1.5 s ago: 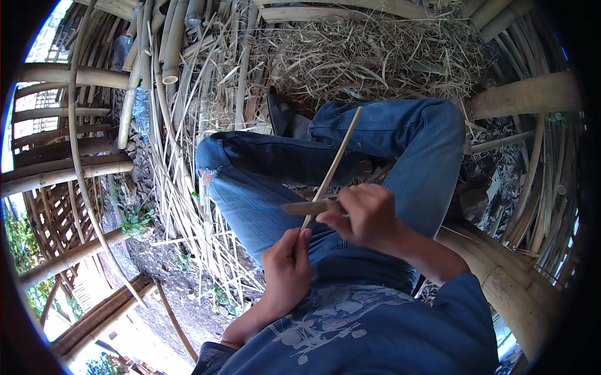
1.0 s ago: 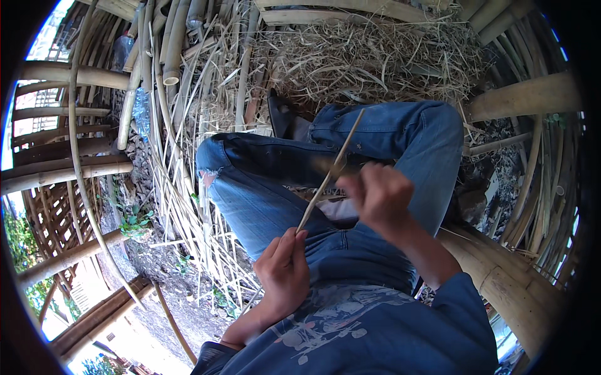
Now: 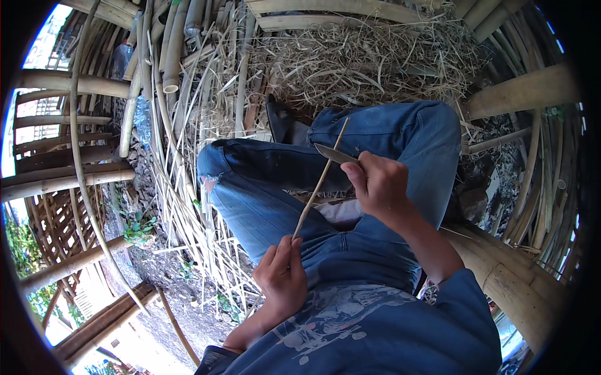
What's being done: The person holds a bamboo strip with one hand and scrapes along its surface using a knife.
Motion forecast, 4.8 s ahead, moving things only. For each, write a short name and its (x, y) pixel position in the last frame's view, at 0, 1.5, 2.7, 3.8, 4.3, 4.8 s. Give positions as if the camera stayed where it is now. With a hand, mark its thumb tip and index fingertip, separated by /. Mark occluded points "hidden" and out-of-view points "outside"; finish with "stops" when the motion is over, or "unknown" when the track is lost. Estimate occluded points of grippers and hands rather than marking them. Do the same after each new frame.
thin bamboo strip: (321, 180) (283, 158) (309, 174) (311, 172) (313, 184) (319, 194)
knife with green handle: (349, 160) (369, 82) (327, 150) (314, 192) (346, 135) (339, 135)
left hand: (293, 242)/(291, 238) (276, 221)/(283, 223) (287, 227)/(297, 247) (289, 227)/(300, 248) (291, 236)/(302, 258) (306, 219)/(324, 234)
right hand: (336, 176)/(359, 183) (363, 87)/(371, 109) (326, 163)/(336, 182) (323, 176)/(335, 195) (347, 140)/(357, 157) (327, 134)/(324, 142)

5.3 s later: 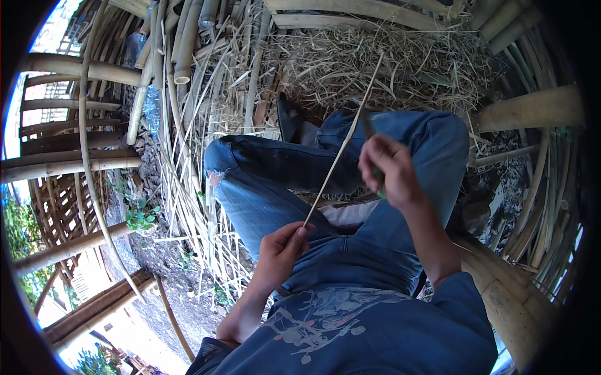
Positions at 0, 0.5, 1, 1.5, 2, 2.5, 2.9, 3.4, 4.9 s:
thin bamboo strip: (347, 142) (352, 145) (348, 149) (341, 154) (333, 161) (337, 141) (335, 148) (339, 153) (342, 167)
knife with green handle: (371, 139) (319, 216) (328, 203) (340, 176) (394, 127) (313, 220) (328, 198) (318, 214) (340, 187)
left hand: (305, 230)/(313, 228) (310, 233)/(315, 226) (308, 237)/(312, 231) (304, 238)/(308, 233) (295, 248)/(300, 244) (302, 237)/(304, 230) (301, 243)/(303, 236) (306, 245)/(305, 238) (301, 254)/(303, 251)
right hand: (372, 140)/(362, 158) (322, 218)/(325, 232) (330, 204)/(334, 218) (345, 181)/(348, 196) (390, 131)/(390, 145) (315, 222)/(322, 237) (331, 198)/(336, 214) (320, 217)/(330, 233) (341, 189)/(348, 206)

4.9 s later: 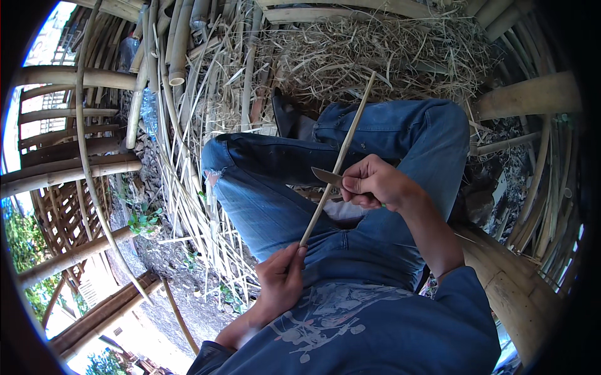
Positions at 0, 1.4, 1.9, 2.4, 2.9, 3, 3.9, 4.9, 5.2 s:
thin bamboo strip: (340, 160) (353, 136) (388, 127) (345, 111) (346, 114) (344, 115) (352, 117) (359, 127) (355, 134)
knife with green handle: (338, 181) (396, 123) (421, 106) (373, 146) (321, 213) (320, 213) (323, 216) (362, 153) (370, 113)
left hand: (301, 251)/(303, 247) (314, 234)/(320, 228) (318, 238)/(325, 234) (308, 223)/(315, 218) (315, 218)/(324, 203) (315, 220)/(324, 205) (311, 219)/(321, 226) (311, 242)/(319, 251) (307, 247)/(316, 255)
right hand: (339, 183)/(347, 200) (377, 122)/(371, 129) (405, 93)/(402, 97) (376, 148)/(366, 161) (316, 220)/(326, 212) (317, 221)/(326, 214) (321, 223)/(335, 217) (360, 159)/(373, 167) (373, 120)/(383, 132)

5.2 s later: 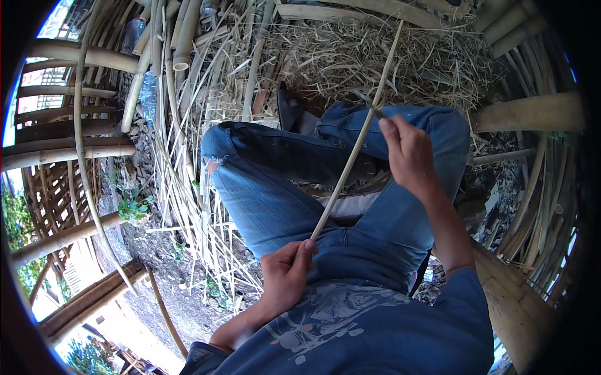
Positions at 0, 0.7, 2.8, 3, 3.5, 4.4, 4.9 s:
thin bamboo strip: (363, 132) (349, 117) (359, 136) (351, 118) (350, 118) (361, 132) (351, 140)
knife with green handle: (379, 113) (320, 217) (429, 96) (336, 190) (327, 208) (365, 143) (417, 104)
left hand: (309, 241)/(315, 251) (312, 225)/(319, 221) (303, 258)/(310, 247) (308, 234)/(315, 226) (309, 230)/(317, 220) (308, 252)/(317, 242) (299, 262)/(309, 255)
right hand: (383, 121)/(390, 133) (319, 224)/(335, 224) (423, 93)/(420, 110) (341, 190)/(355, 194) (323, 214)/(342, 214) (365, 149)/(377, 157) (411, 105)/(410, 123)

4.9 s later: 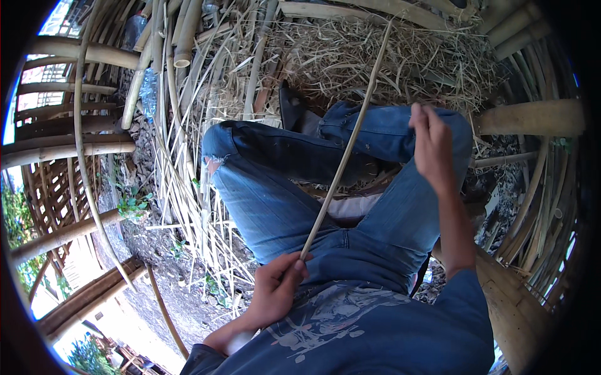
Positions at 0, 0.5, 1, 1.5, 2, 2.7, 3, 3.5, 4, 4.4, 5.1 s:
thin bamboo strip: (352, 142) (360, 122) (359, 130) (363, 150) (347, 135) (354, 121) (361, 134) (357, 155) (347, 155) (346, 115) (394, 126)
knife with green handle: (419, 106) (328, 220) (342, 193) (376, 142) (406, 122) (334, 208) (359, 169) (377, 131) (439, 92) (345, 200) (395, 160)
left hand: (299, 264)/(309, 256) (309, 241)/(319, 233) (309, 248)/(318, 239) (305, 264)/(316, 258) (297, 255)/(308, 251) (303, 237)/(317, 237) (307, 249)/(320, 251) (300, 264)/(313, 267) (290, 270)/(301, 272) (306, 213)/(320, 218) (330, 221)/(336, 209)
right hand: (413, 107)/(412, 125) (324, 228)/(343, 226) (339, 200)/(358, 203) (372, 147)/(385, 158) (405, 128)/(403, 145) (331, 215)/(350, 214) (356, 177)/(372, 185) (380, 134)/(391, 149) (434, 92)/(433, 110) (342, 205)/(346, 198) (369, 158)/(367, 172)

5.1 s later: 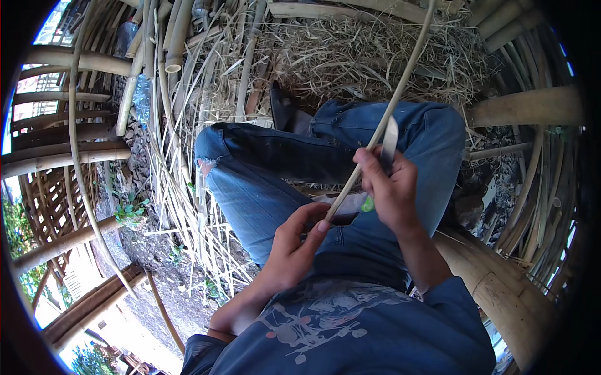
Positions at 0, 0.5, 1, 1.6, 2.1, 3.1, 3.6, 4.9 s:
thin bamboo strip: (385, 120) (370, 113) (361, 117) (361, 123) (365, 122) (333, 124) (358, 126) (364, 131)
knife with green handle: (387, 155) (361, 165) (336, 192) (348, 190) (341, 205) (384, 158) (329, 210) (332, 204)
left hand: (324, 218)/(330, 206) (313, 223)/(322, 221) (312, 231)/(321, 228) (312, 238)/(321, 238) (310, 238)/(319, 236) (286, 247)/(295, 245) (298, 249)/(304, 246) (300, 255)/(307, 251)
right hand: (360, 153)/(359, 167) (364, 176)/(372, 159) (337, 203)/(345, 190) (352, 192)/(357, 182) (338, 212)/(342, 205) (389, 163)/(390, 165) (327, 218)/(338, 207) (335, 209)/(347, 201)

